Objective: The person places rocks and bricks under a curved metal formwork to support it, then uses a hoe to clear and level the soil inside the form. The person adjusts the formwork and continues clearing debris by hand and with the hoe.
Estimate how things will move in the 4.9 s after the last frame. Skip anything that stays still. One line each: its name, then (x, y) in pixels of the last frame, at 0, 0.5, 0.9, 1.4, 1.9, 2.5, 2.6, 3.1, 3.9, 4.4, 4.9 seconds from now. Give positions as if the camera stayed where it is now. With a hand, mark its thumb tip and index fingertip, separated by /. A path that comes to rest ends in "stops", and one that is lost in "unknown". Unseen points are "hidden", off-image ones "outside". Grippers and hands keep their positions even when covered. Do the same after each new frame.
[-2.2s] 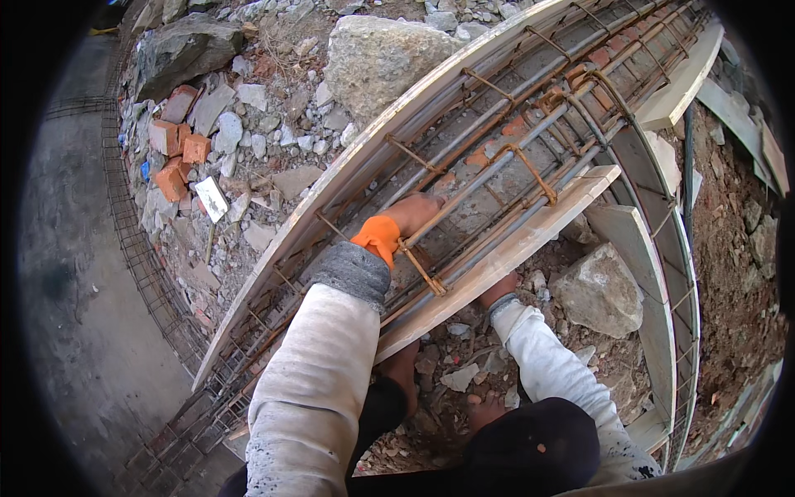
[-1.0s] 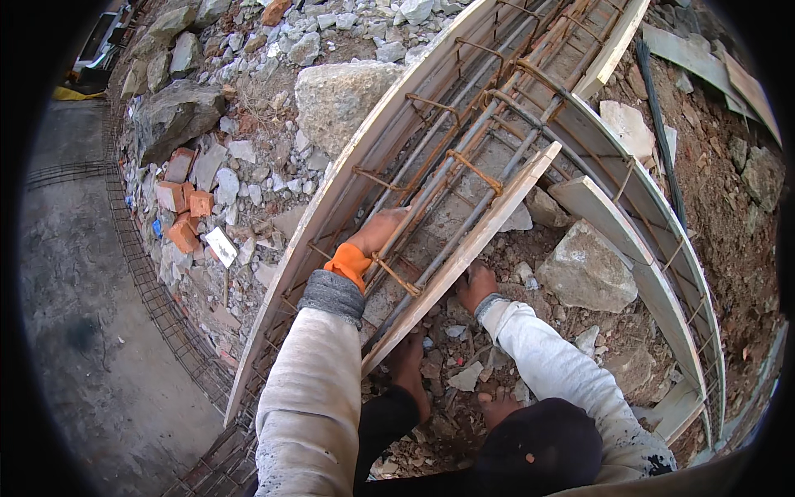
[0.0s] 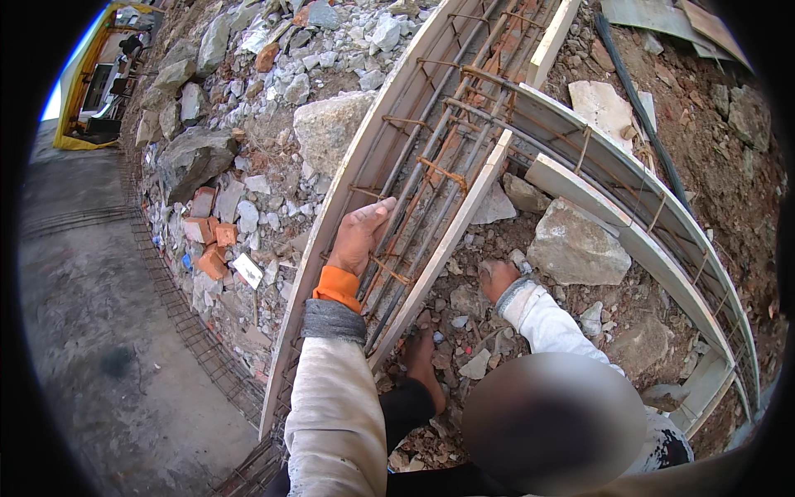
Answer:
thin tie wire: (395, 206) (375, 197) (364, 192) (340, 207) (318, 219) (341, 206) (345, 198) hidden hidden hidden (517, 270)
left hand: (382, 209)/(391, 201) (369, 190)/(368, 188) (355, 182)/(325, 174) (320, 216)/(295, 203) (284, 221)/(271, 216) (312, 206)/(316, 194) (315, 200)/(321, 195) (232, 172)/(237, 173) (616, 332)/(602, 327) (595, 328)/(589, 330) (548, 289)/(551, 295)
right hand: (479, 272)/(479, 268) (476, 269)/(474, 257) (489, 274)/(488, 268) (488, 258)/(481, 246) (525, 277)/(520, 269) (514, 290)/(509, 274) (523, 284)/(518, 273) (492, 258)/(491, 250) (465, 251)/(466, 252) (493, 244)/(490, 243) (460, 252)/(476, 239)

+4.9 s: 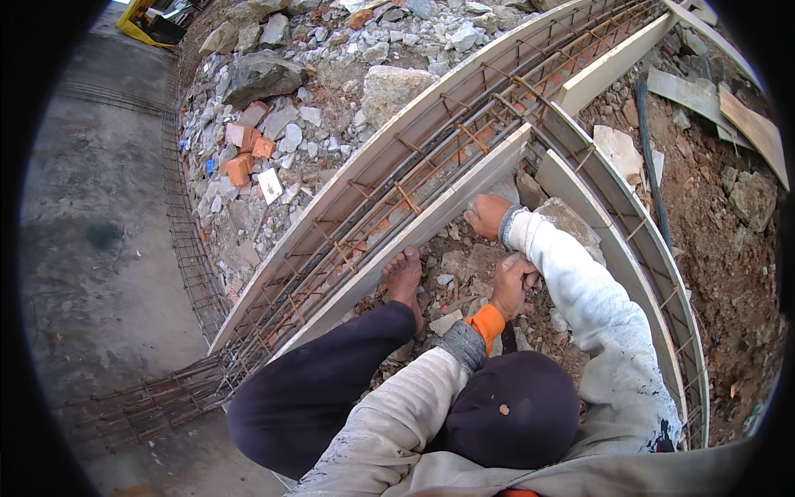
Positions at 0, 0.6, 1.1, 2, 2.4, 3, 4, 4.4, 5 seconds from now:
long wooden formwork board: (385, 255) (385, 255) (394, 242) (408, 236) (410, 237) (408, 242) (408, 242) (388, 264) (391, 256)
thin tie wire: (503, 242) (468, 214) (471, 214) (457, 207) (458, 205) (453, 212) (449, 201) (453, 205) (458, 212)
left hand: (525, 262)/(527, 269) (467, 217)/(459, 222) (464, 205)/(447, 218) (447, 194)/(429, 202) (447, 189)/(433, 206) (445, 203)/(433, 208) (457, 199)/(466, 197) (470, 184)/(472, 181) (465, 204)/(460, 193)
right hand: (461, 216)/(476, 214) (477, 208)/(485, 215) (483, 222)/(481, 242) (461, 241)/(458, 249) (462, 242)/(459, 259) (424, 247)/(421, 260) (451, 196)/(462, 199) (455, 244)/(452, 254) (460, 228)/(456, 230)

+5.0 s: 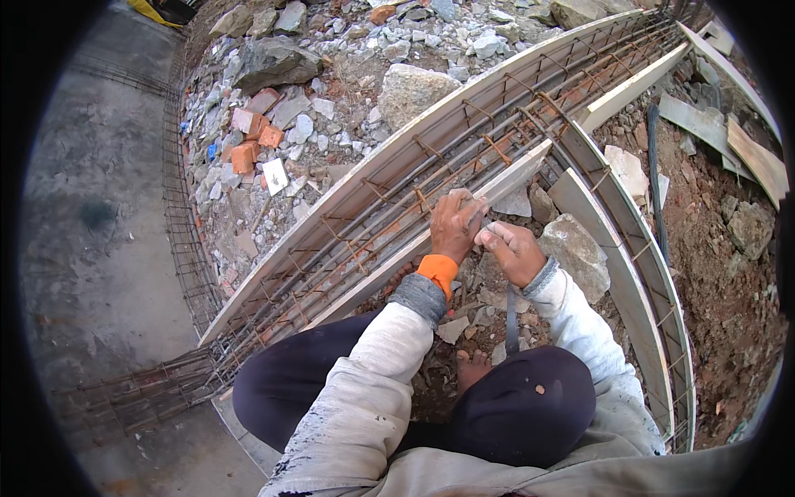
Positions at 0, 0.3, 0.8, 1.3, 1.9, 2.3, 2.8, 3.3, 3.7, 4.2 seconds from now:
long wooden formwork board: (404, 256) (400, 258) (402, 249) (411, 228) (435, 231) (403, 247) (431, 236) (406, 237) (433, 229) (441, 213)
thin tie wire: (483, 220) (502, 198) (472, 220) (489, 207) (477, 210) (488, 207) (481, 209) (483, 216) (474, 213) hidden
left hand: (488, 213)/(484, 201) (493, 217)/(481, 201) (480, 216)/(481, 205) (480, 214)/(476, 204) (464, 198)/(466, 182) (477, 208)/(473, 198) (470, 204)/(471, 194) (484, 208)/(472, 195) (477, 209)/(463, 195) (468, 209)/(455, 199)
right hand: (487, 237)/(481, 239) (528, 195)/(529, 195) (462, 264)/(459, 259) (510, 193)/(511, 199) (438, 257)/(438, 253) (527, 209)/(529, 209) (525, 183)/(520, 189) (499, 240)/(502, 235) (518, 290)/(518, 278) (664, 231)/(660, 235)

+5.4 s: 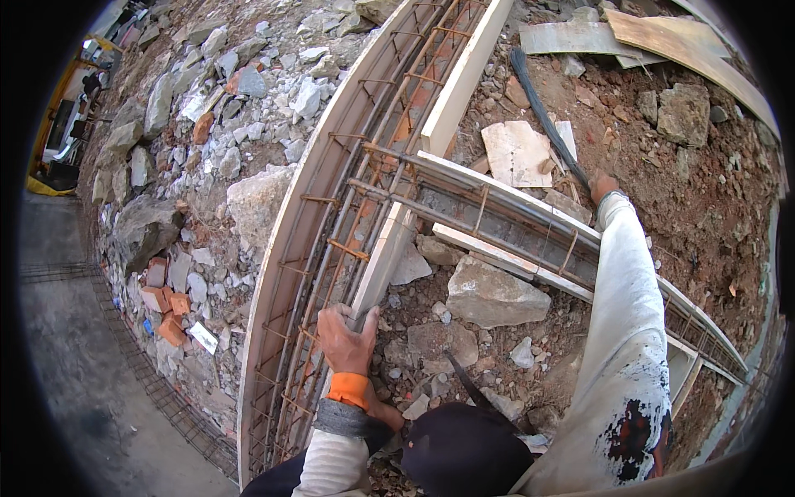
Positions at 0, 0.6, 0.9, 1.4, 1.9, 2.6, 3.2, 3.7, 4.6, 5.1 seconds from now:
long wooden formwork board: (363, 311) (358, 284) (345, 275) (352, 267) (309, 477) stops
thin tie wire: hidden (619, 186) (662, 274) (561, 387) (142, 483) outside outside outside outside outside
left hand: (376, 308)/(351, 310) (369, 307)/(350, 308) (351, 299)/(334, 298) (362, 297)/(341, 292) unknown
right hand: (597, 185)/(602, 177) (641, 212)/(645, 217) (669, 296)/(669, 296) unknown

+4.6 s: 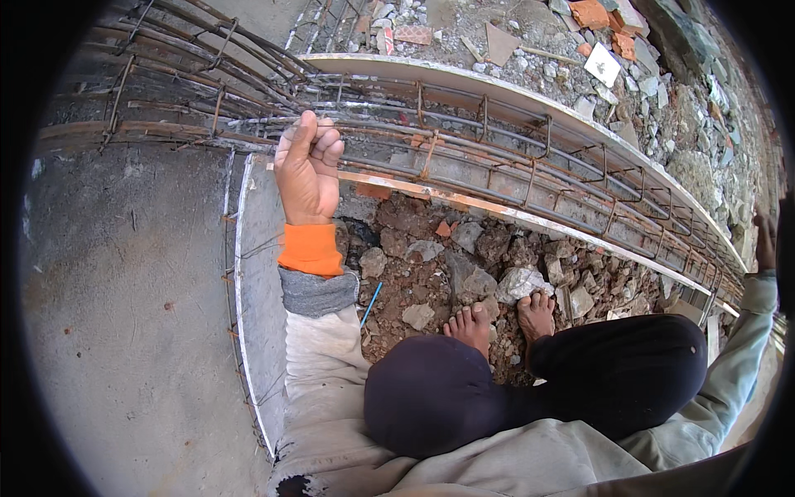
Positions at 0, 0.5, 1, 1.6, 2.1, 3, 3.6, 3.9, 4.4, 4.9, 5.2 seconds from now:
thin tie wire: (366, 129) (445, 194) (428, 175) (456, 138) (452, 142) (392, 139) (392, 136) (395, 135) (395, 133) (399, 135) (401, 139)
left hand: (302, 120)/(308, 123) (382, 178)/(387, 181) (315, 209)/(320, 210) (352, 202)/(362, 210) (374, 198)/(389, 202) (349, 182)/(351, 180) (350, 175)/(354, 168) (358, 168)/(361, 158) (368, 167)/(373, 159) (371, 170)/(375, 169) (363, 180)/(364, 177)
right hand: (738, 233)/(736, 239) (494, 244)/(483, 210) (553, 125)/(557, 155) (563, 114)/(556, 115) (559, 113)/(544, 105) (470, 75)/(461, 72) (450, 90)/(443, 87) (433, 100)/(428, 100) (438, 97)/(432, 100) (433, 107)/(430, 107) (464, 101)/(460, 98)

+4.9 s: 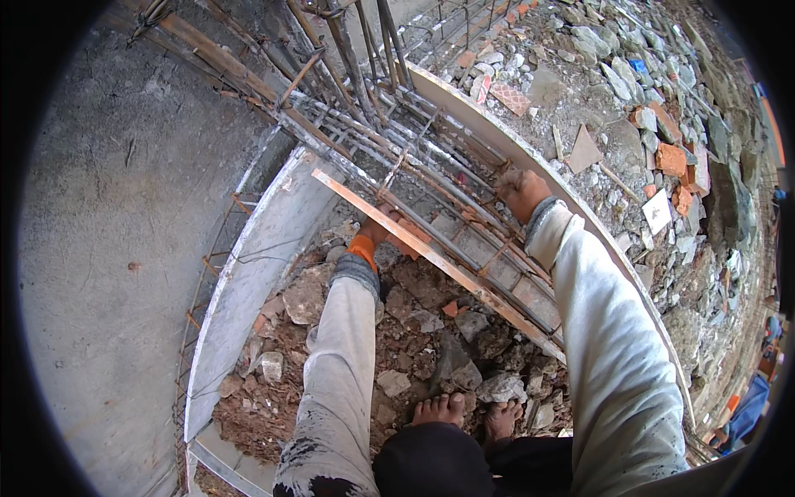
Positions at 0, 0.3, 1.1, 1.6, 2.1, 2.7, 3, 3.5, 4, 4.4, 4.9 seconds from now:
thin tie wire: (447, 193) (451, 201) (385, 216) (381, 235) (375, 234) (372, 223) (367, 226) (371, 221) (374, 212) (371, 212) (386, 205)
left hand: (398, 210)/(401, 210) (388, 219)/(390, 215) (329, 262)/(331, 267) (338, 282)/(339, 285) (309, 310)/(309, 313) (370, 234)/(354, 232) (334, 243)/(347, 239) (364, 263)/(375, 272) (387, 228)/(395, 242) (371, 212)/(378, 238) (377, 210)/(370, 236)
right hand: (503, 189)/(497, 186) (537, 202)/(533, 195) (448, 165)/(458, 161) (444, 167)/(453, 172) (450, 151)/(451, 150) (355, 262)/(359, 236) (368, 239)/(376, 247) (378, 200)/(385, 192) (396, 164)/(386, 181) (370, 159)/(373, 183) (387, 174)/(386, 188)

